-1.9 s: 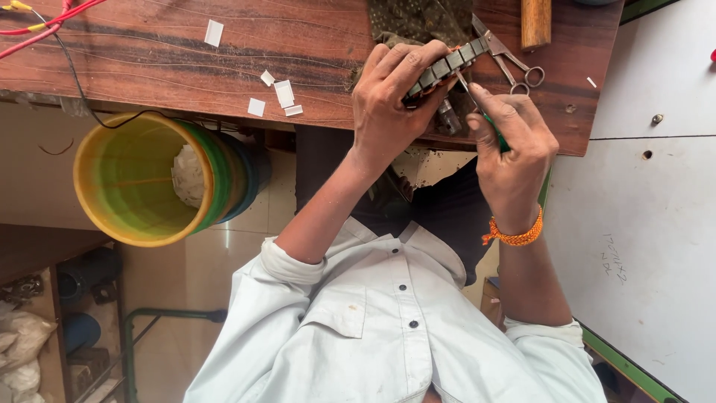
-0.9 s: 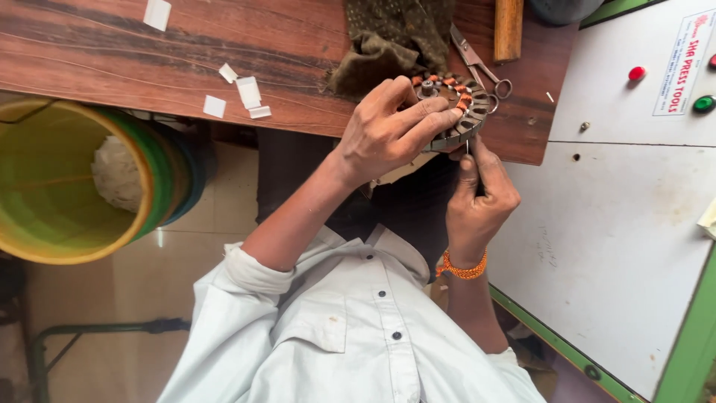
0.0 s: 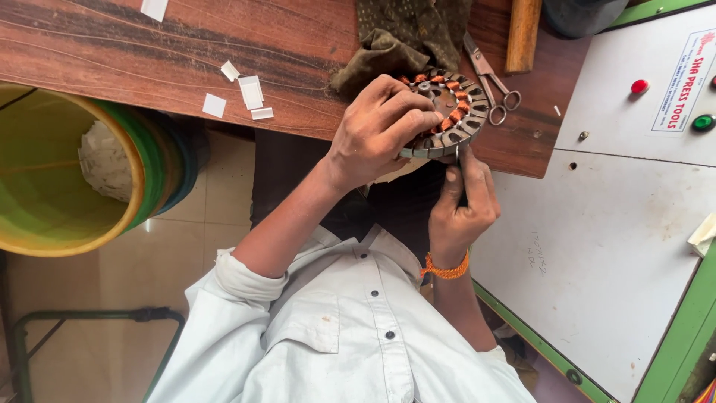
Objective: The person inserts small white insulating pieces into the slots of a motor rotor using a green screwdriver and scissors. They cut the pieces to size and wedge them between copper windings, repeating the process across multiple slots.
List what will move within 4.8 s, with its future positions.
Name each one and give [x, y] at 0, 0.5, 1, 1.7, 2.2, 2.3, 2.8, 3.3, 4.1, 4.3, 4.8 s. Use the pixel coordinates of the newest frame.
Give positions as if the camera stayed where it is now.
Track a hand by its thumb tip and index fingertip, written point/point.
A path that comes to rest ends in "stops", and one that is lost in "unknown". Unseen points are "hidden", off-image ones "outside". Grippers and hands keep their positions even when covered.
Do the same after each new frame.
round motor rotor with copper windings: [440, 113] [442, 110] [450, 75] [454, 44] outside [444, 27] [430, 50] [405, 65] [396, 54] [392, 51] [394, 57]
green-handled screwdriver: [459, 160] [456, 160] [499, 160] [542, 192] [566, 223] [563, 214] [584, 194] [563, 151] [512, 24] [498, 13] [489, 10]
dark dotted cloth rag: [405, 39] [405, 39] [405, 39] [436, 107] [412, 101] [387, 131] [378, 134] stops
left hand: [435, 138]/[436, 116] [444, 141]/[444, 102] [448, 88]/[459, 44] [440, 52]/[471, 12] [452, 15]/outside [436, 37]/outside [418, 65]/[455, 6] [398, 75]/[421, 28] [397, 75]/[410, 19] stops
right hand: [453, 163]/[464, 145] [451, 158]/[463, 135] [506, 153]/[508, 133] [525, 200]/[549, 172] [566, 221]/[539, 199] [561, 209]/[548, 192] [570, 199]/[585, 176] [554, 159]/[580, 111] [493, 44]/outside [478, 33]/outside [467, 50]/outside

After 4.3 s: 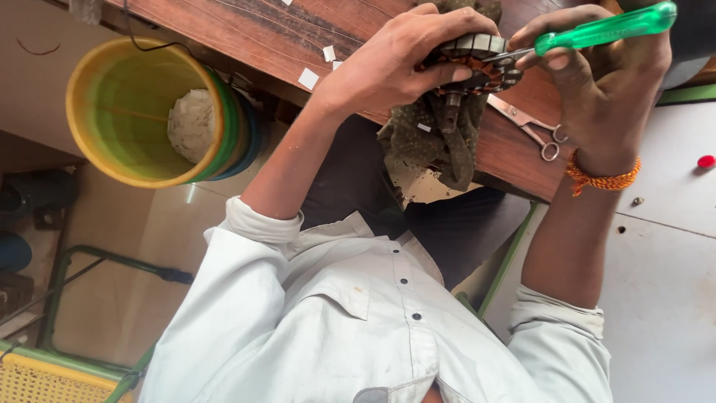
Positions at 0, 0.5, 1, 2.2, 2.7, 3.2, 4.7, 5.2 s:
round motor rotor with copper windings: [472, 60] [474, 66] [480, 56] [494, 64] [481, 70] [499, 61] [461, 62] [461, 62]
green-handled screwdriver: [576, 37] [569, 36] [556, 95] [582, 88] [594, 78] outside stops
left hand: [471, 78]/[492, 32] [471, 81]/[494, 35] [478, 74]/[496, 27] [479, 90]/[501, 44] [454, 92]/[478, 47] [457, 81]/[483, 46] [312, 97]/[299, 74] [334, 102]/[338, 70]
right hand: [554, 53]/[589, 0] [541, 70]/outside [526, 95]/[629, 42] [547, 90]/[616, 89] [555, 73]/[617, 25] [535, 84]/[556, 37] [566, 121]/[561, 114] [579, 118]/[561, 111]

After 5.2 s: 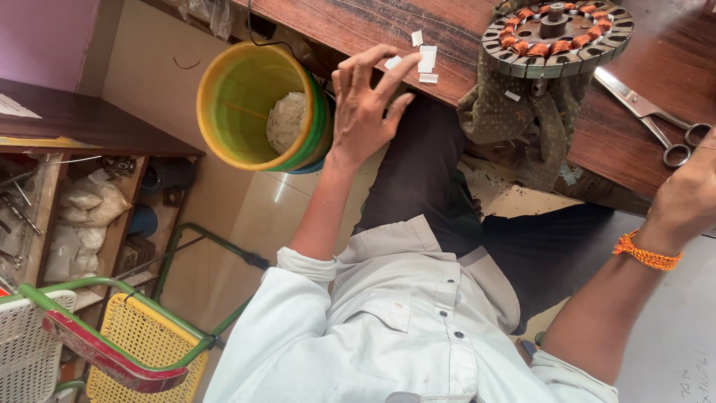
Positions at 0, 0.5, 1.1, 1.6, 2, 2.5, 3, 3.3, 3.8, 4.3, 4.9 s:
metal scissors: [647, 111] [647, 111] [647, 111] [647, 111] [647, 111] [637, 105] [653, 143] [663, 181] [599, 221] [548, 215] [555, 215]
small folded white insulating piece: [428, 78] [420, 94] [380, 38] [359, 50] [401, 84] [448, 123] [491, 158] [523, 179] [594, 183] [582, 171] [586, 170]
rectangular white insulating piece: [427, 59] [421, 77] stops
left hand: [408, 97]/[415, 60] [420, 94]/[417, 89] [398, 30]/[387, 26] [377, 46]/[370, 46] [389, 95]/[391, 89] [432, 138]/[462, 138] [482, 152]/[498, 156] [512, 171]/[525, 166] [579, 171]/[578, 169] [570, 160]/[569, 162] [574, 159]/[574, 161]
right hand: outside/[702, 113] outside/[698, 120] outside outside [699, 116]/[696, 108] [660, 142]/[672, 132] [661, 190]/[686, 182] [629, 229]/[695, 190] [514, 271]/[520, 232] [488, 285]/[489, 236] [492, 290]/[492, 235]

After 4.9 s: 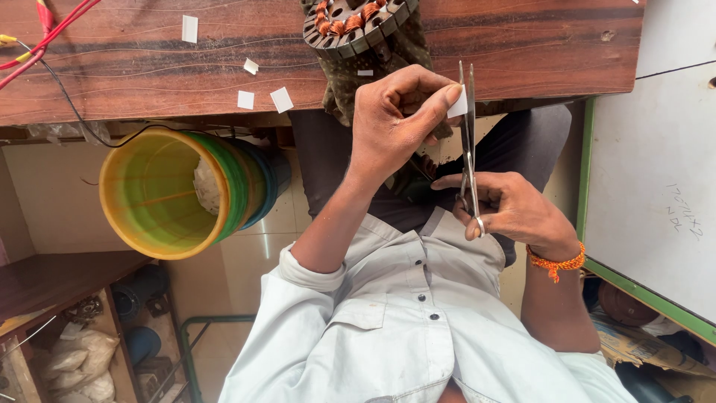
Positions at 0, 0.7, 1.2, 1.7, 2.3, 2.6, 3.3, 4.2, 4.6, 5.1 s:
metal scissors: [469, 148] [467, 146] [606, 109] [549, 120] [576, 139] [555, 117] [449, 154] [448, 151] [464, 154] [485, 137]
small folded white insulating piece: [458, 102] [453, 100] [446, 102] [458, 168] [461, 153] [463, 144] [434, 120] [431, 115] [425, 102] [428, 102]
left hand: [453, 92]/[456, 92] [450, 86]/[452, 89] [445, 92]/[456, 84] [458, 174]/[459, 152] [469, 174]/[475, 157] [456, 144]/[460, 126] [430, 110]/[433, 109] [427, 102]/[430, 104] [419, 90]/[425, 91] [423, 104]/[427, 86]
right hand: [460, 240]/[438, 189] [462, 224]/[449, 197] [521, 189]/[500, 144] [467, 171]/[472, 142] [467, 147]/[482, 131] [468, 162]/[475, 129] [446, 242]/[428, 194] [447, 234]/[436, 198] [455, 223]/[450, 199] [446, 227]/[438, 173]

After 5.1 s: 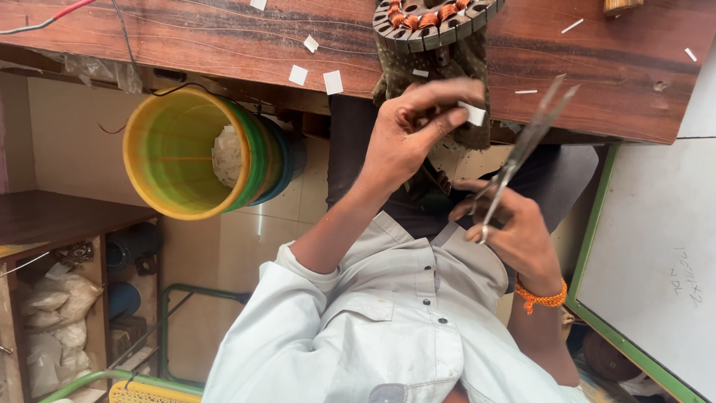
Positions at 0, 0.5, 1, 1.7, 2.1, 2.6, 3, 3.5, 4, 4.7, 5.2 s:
metal scissors: [517, 159] [481, 176] [522, 173] [588, 53] stops
small folded white insulating piece: [472, 114] [477, 133] [494, 122] [473, 130] [461, 142] [465, 150] [458, 138] [490, 138] [460, 140] [459, 154] [458, 163]
left hand: [467, 114]/[474, 98] [474, 126]/[476, 126] [493, 109]/[495, 112] [465, 131]/[461, 125] [457, 150]/[459, 138] [459, 154]/[459, 146] [453, 138]/[453, 134] [480, 146]/[488, 131] [458, 144]/[461, 129] [456, 156]/[451, 151] [453, 167]/[450, 153]
right hand: [460, 238]/[460, 186] [458, 250]/[452, 212] [490, 243]/[488, 216] [538, 102]/[539, 72] [471, 143]/[477, 134] [470, 155]/[484, 145] [461, 133]/[465, 132] [502, 139]/[511, 115] [464, 134]/[479, 132] [458, 148]/[468, 146] [449, 159]/[466, 150]

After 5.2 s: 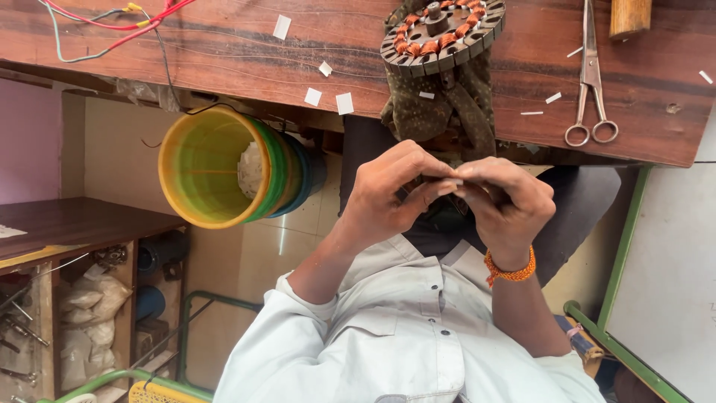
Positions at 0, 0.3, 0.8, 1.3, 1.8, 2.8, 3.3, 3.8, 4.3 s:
round motor rotor with copper windings: [442, 31] [442, 31] [442, 31] [442, 31] outside [478, 42] [482, 50] [485, 49] [488, 55]
small folded white insulating piece: [459, 182] [468, 183] [459, 188] [518, 172] [604, 153] [501, 58] [507, 57] [507, 57] [516, 61]
left hand: [452, 186]/[448, 172] [458, 199]/[466, 169] [454, 195]/[448, 185] [449, 113]/[445, 67] [461, 15]/outside [473, 62]/[485, 21] [485, 66]/[487, 30] [483, 60]/[491, 23] [486, 69]/[496, 33]
right hand: [452, 179]/[469, 169] [478, 179]/[475, 171] [466, 186]/[464, 183] [528, 177]/[522, 169] [606, 160]/[604, 153] [509, 49]/[512, 47] [515, 51]/[526, 51] [513, 60]/[522, 60] [526, 55]/[538, 49]

